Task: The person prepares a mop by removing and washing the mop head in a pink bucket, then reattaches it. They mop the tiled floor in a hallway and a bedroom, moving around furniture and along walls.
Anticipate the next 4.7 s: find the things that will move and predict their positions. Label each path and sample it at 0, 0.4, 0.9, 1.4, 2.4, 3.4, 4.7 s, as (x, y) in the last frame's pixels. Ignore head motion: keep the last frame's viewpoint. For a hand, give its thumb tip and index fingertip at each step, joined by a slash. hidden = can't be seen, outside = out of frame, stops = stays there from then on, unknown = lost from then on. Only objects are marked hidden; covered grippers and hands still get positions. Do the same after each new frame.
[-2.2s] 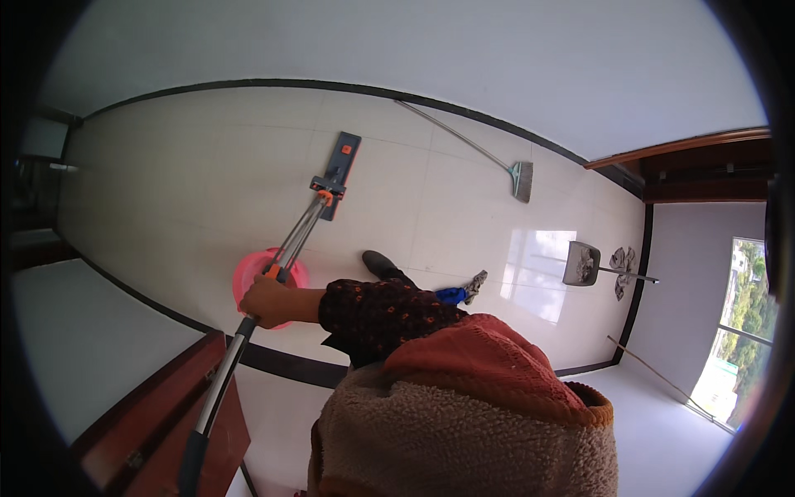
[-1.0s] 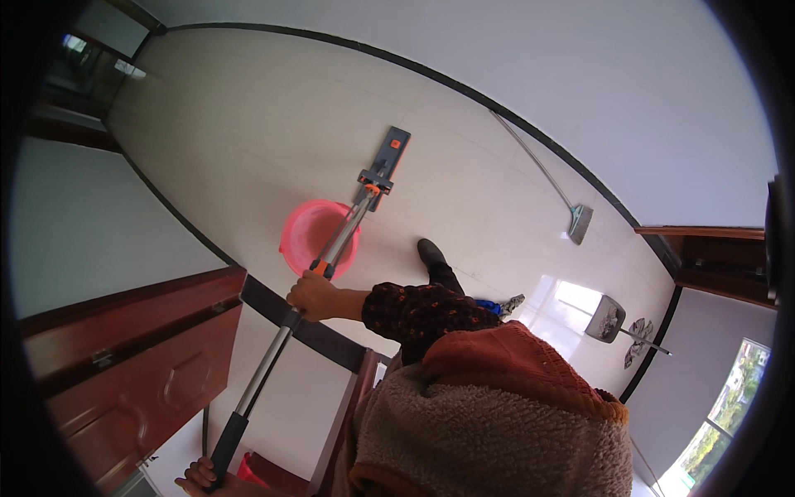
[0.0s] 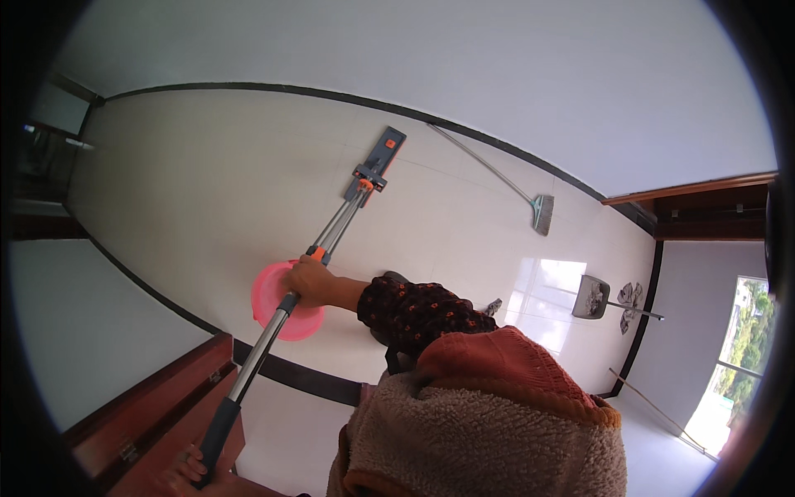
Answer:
flat mop with metal handle: (318, 255) (437, 302) (326, 317) (439, 347) (615, 177) hidden (170, 362)
left hand: (161, 467)/(186, 478) (239, 390)/(245, 403) outside (217, 430)/(231, 442) (421, 277)/(381, 233) (162, 357)/(176, 324) unknown
right hand: (301, 296)/(301, 294) (416, 312)/(419, 311) (312, 343)/(310, 340) (396, 360)/(399, 354) (702, 117)/(683, 141) (478, 157)/(488, 137) (506, 174)/(498, 165)

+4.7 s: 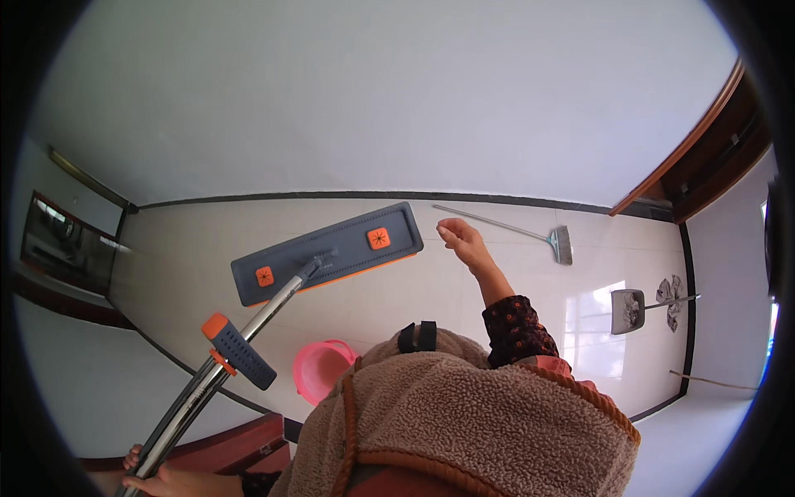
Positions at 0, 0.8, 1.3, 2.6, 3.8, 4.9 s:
flat mop with metal handle: (189, 405) (220, 408) (224, 409) (227, 428) (59, 395) hidden
gray cloth mop pad: hidden (408, 214) (374, 246) hidden hidden hidden
left hand: (119, 479)/(127, 469) (150, 491)/(156, 477) (159, 483)/(168, 472) outside/(144, 495) (80, 399)/(82, 369) (82, 429)/(78, 384)
right hand: (439, 230)/(436, 224) (413, 204)/(409, 215) (378, 237)/(377, 243) (400, 179)/(398, 186) (497, 203)/(483, 199) (415, 258)/(399, 256)

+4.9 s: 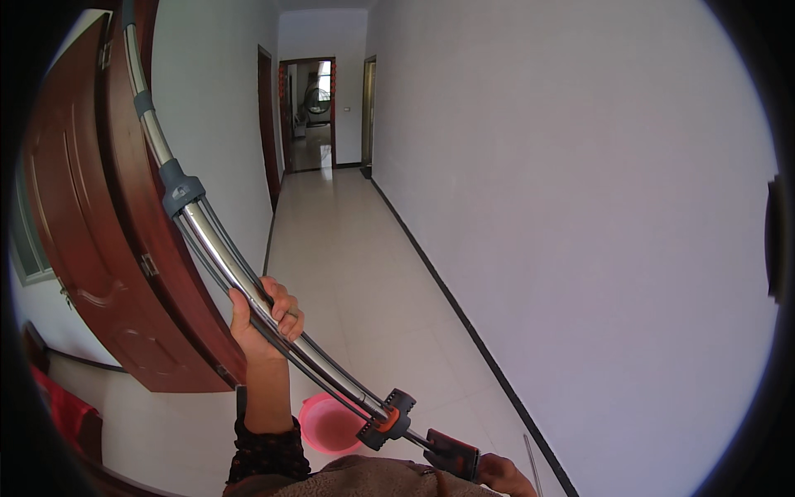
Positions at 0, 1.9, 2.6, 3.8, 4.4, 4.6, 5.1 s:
flat mop with metal handle: (221, 258) hidden (635, 402) (596, 425) (504, 478) stops
gray cloth mop pad: hidden outside outside outside outside outside (354, 491)
right hand: (476, 475)/(471, 464) outside outside outside outside (359, 490)/outside (370, 484)/(365, 490)

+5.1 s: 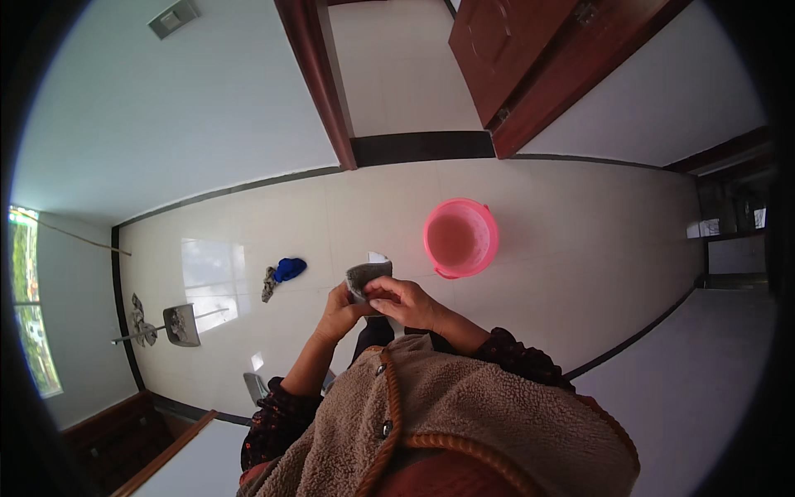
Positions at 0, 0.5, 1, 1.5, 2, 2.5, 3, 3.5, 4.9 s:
gray cloth mop pad: (369, 276) (436, 257) (467, 245) (461, 244) (443, 248) (442, 249) (448, 256) (435, 259) (446, 247)
left hand: (372, 306)/(371, 279) (415, 248)/(429, 234) (437, 244)/(437, 238) (446, 256)/(444, 245) (440, 246)/(434, 246) (441, 244)/(449, 250) (440, 239)/(440, 245) (444, 242)/(434, 242) (443, 240)/(449, 244)
right hand: (377, 299)/(370, 289) (478, 265)/(450, 263) (503, 242)/(494, 235) (456, 252)/(469, 242) (449, 254)/(451, 245) (432, 244)/(439, 247) (455, 252)/(460, 253) (446, 253)/(449, 247) (452, 243)/(458, 238)

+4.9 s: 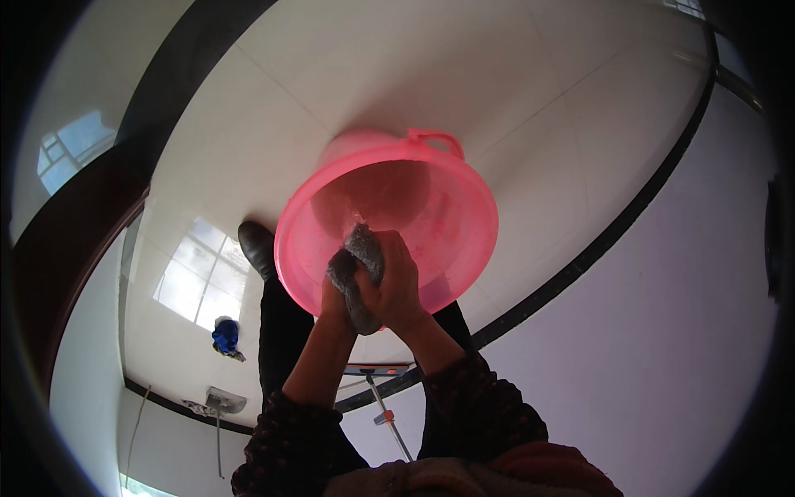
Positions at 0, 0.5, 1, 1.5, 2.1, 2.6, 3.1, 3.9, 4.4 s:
gray cloth mop pad: (358, 273) (363, 206) (377, 242) (350, 286) (379, 254) (361, 202) (389, 268) (343, 287) (369, 226)
left hand: (344, 243)/(363, 241) (366, 263)/(345, 233) (344, 250)/(327, 231) (340, 247)/(360, 245) (353, 244)/(359, 244) (362, 266)/(348, 226) (332, 236)/(344, 229) (348, 239)/(366, 246) (347, 240)/(329, 221)
right hand: (365, 260)/(374, 233) (388, 193)/(402, 157) (397, 237)/(394, 202) (338, 314)/(349, 277) (375, 239)/(387, 216) (378, 194)/(396, 164) (391, 270)/(385, 244) (340, 285)/(348, 256) (395, 194)/(411, 176)

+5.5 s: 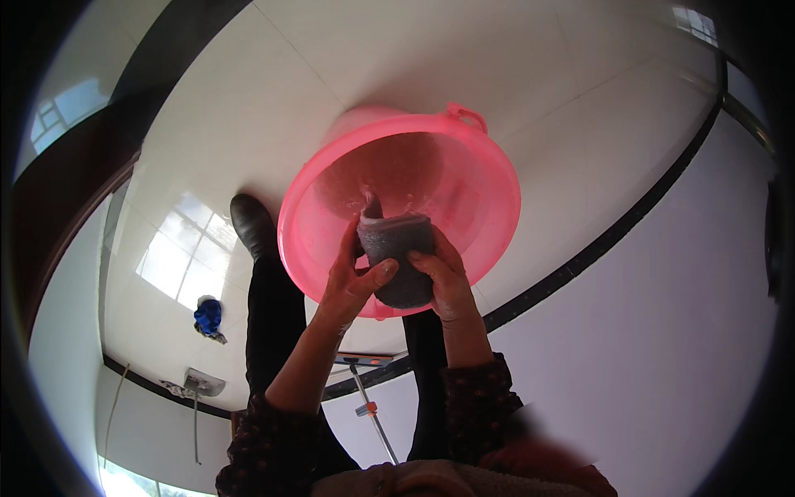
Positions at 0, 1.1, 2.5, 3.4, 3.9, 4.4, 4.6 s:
gray cloth mop pad: (397, 258) (398, 230) (393, 265) (406, 268) (425, 304) (400, 315) (407, 304)
left hand: (392, 261)/(363, 215) (397, 276)/(369, 217) (420, 308)/(411, 280) (387, 289)/(422, 285) (396, 321)/(440, 304) (372, 335)/(417, 297) (410, 352)/(424, 308)
right hand: (416, 254)/(407, 223) (384, 237)/(403, 198) (377, 251)/(386, 239) (468, 254)/(419, 169) (420, 320)/(471, 164) (388, 314)/(403, 299) (392, 292)/(414, 283)

